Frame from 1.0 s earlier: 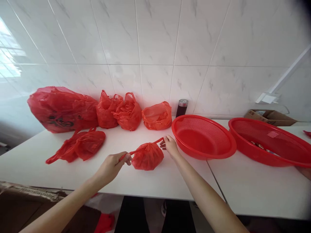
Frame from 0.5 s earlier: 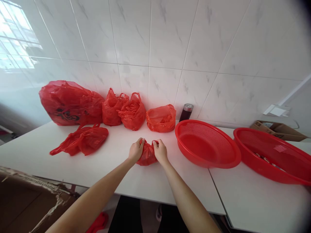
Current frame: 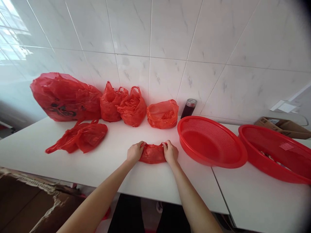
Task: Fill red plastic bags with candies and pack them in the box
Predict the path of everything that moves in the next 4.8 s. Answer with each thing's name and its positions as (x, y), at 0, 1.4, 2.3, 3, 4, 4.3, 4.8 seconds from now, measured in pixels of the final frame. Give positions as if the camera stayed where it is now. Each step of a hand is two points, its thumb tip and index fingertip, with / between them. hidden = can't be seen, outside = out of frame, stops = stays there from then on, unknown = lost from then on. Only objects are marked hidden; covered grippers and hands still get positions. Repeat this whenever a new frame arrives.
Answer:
small red plastic bag: (153, 154) (149, 147) (102, 132) (93, 134) stops
open red bag of spare bags: (162, 115) (162, 115) (162, 115) (162, 115) (160, 126) (160, 130) (156, 114)
left hand: (146, 144)/(145, 146) (145, 143)/(146, 141) (111, 141)/(115, 138) (134, 140)/(134, 135) (165, 146)/(168, 137) (168, 143)/(169, 138) (156, 123)/(156, 122)
right hand: (164, 143)/(164, 146) (173, 139)/(171, 139) (169, 142)/(169, 141) (166, 137)/(162, 135) (163, 116)/(165, 116) (163, 122)/(164, 123) (190, 101)/(186, 103)

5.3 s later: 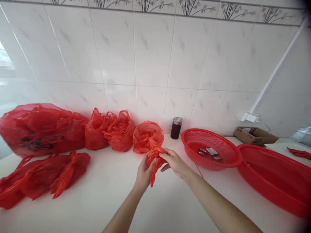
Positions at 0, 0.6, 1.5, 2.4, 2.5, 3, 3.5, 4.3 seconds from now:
small red plastic bag: (155, 160) (173, 181) (158, 152) (167, 211) (168, 221) (167, 220) (169, 219) (166, 214)
dark red wrapped candies: (203, 152) (203, 152) (203, 152) (203, 152) (203, 152) (191, 163) (198, 159) (190, 160)
left hand: (157, 159)/(155, 151) (154, 180)/(154, 175) (123, 171)/(127, 158) unknown
right hand: (160, 152)/(158, 153) (171, 158)/(173, 155) (192, 164)/(185, 154) (180, 162)/(179, 149) (183, 160)/(182, 145) (193, 174)/(189, 166) (200, 160)/(196, 159) (190, 167)/(186, 158)

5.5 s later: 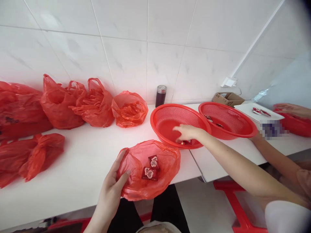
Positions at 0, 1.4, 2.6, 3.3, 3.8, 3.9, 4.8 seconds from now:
small red plastic bag: (148, 170) (142, 168) (99, 169) (119, 188) (101, 177) (101, 175) (117, 164)
small red wrapped candies: (185, 142) (140, 174) hidden hidden hidden hidden hidden
left hand: (129, 166)/(125, 151) (124, 168)/(119, 151) (24, 146)/(16, 168) (135, 146)/(137, 145) (111, 135)/(119, 147) (113, 147)/(121, 153) (89, 189)/(99, 189)
right hand: (176, 141)/(172, 133) (166, 128)/(164, 124) (169, 125)/(164, 131) (105, 130)/(84, 134) (122, 172)/(119, 169) (117, 178)/(115, 177) (131, 134)/(133, 140)

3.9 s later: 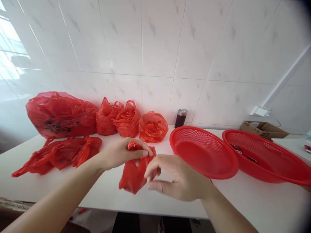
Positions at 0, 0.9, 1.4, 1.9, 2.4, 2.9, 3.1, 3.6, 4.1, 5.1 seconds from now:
small red plastic bag: (136, 171) (139, 172) (130, 180) (138, 175) (137, 173) (136, 173) (139, 171) (120, 155) (99, 147) (99, 147)
left hand: (148, 151)/(152, 158) (119, 184)/(124, 188) (115, 170)/(120, 170) (119, 165)/(121, 173) (120, 170)/(120, 173) (113, 184)/(115, 191) (121, 167)/(125, 158) (118, 145)/(117, 148) (116, 153)/(113, 151) (141, 169)/(140, 164)
right hand: (152, 173)/(151, 171) (152, 147)/(153, 154) (138, 161)/(139, 163) (146, 150)/(148, 154) (147, 150)/(148, 153) (150, 147)/(150, 151) (152, 146)/(152, 151) (154, 144)/(155, 146) (152, 146)/(153, 147) unknown

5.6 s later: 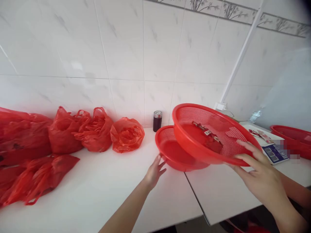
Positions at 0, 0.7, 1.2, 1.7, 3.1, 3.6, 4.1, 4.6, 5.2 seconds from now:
small red plastic bag: hidden hidden hidden hidden (120, 169) (120, 205) (126, 214) (97, 200) (113, 205)
red plastic basket: (214, 135) (168, 151) (175, 148) stops
red plastic basket: (179, 150) (214, 142) stops
flat red snack packet: (214, 145) (176, 161) (182, 161) (180, 161) stops
red and white wrapped candies: (207, 132) (173, 148) (182, 149) stops
left hand: (160, 156)/(164, 152) (124, 172)/(126, 171) (123, 174)/(126, 175) (123, 174)/(127, 176) unknown
right hand: (230, 161)/(231, 160) (181, 172)/(177, 171) (145, 155)/(144, 149) (124, 130)/(122, 127) (131, 156)/(130, 155) (125, 223)/(115, 229) (126, 206)/(121, 201) (136, 195)/(131, 195) (153, 184)/(143, 182)

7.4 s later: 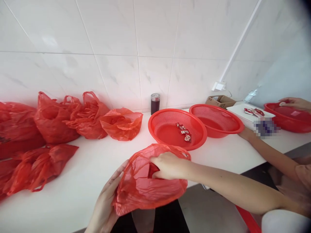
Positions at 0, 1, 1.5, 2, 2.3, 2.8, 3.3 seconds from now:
small red plastic bag: (148, 181) hidden hidden (154, 181) (155, 182) (136, 179) (116, 164)
flat red snack packet: (154, 171) hidden hidden (162, 172) (162, 175) (155, 177) hidden
red and white wrapped candies: (184, 132) (186, 136) (188, 142) (184, 133) (162, 151) (139, 181) hidden
right hand: (154, 182)/(155, 171) (177, 135)/(175, 128) (190, 148)/(181, 136) (183, 135)/(183, 130) (162, 153)/(162, 142) (158, 177)/(159, 170) (178, 122)/(174, 125)

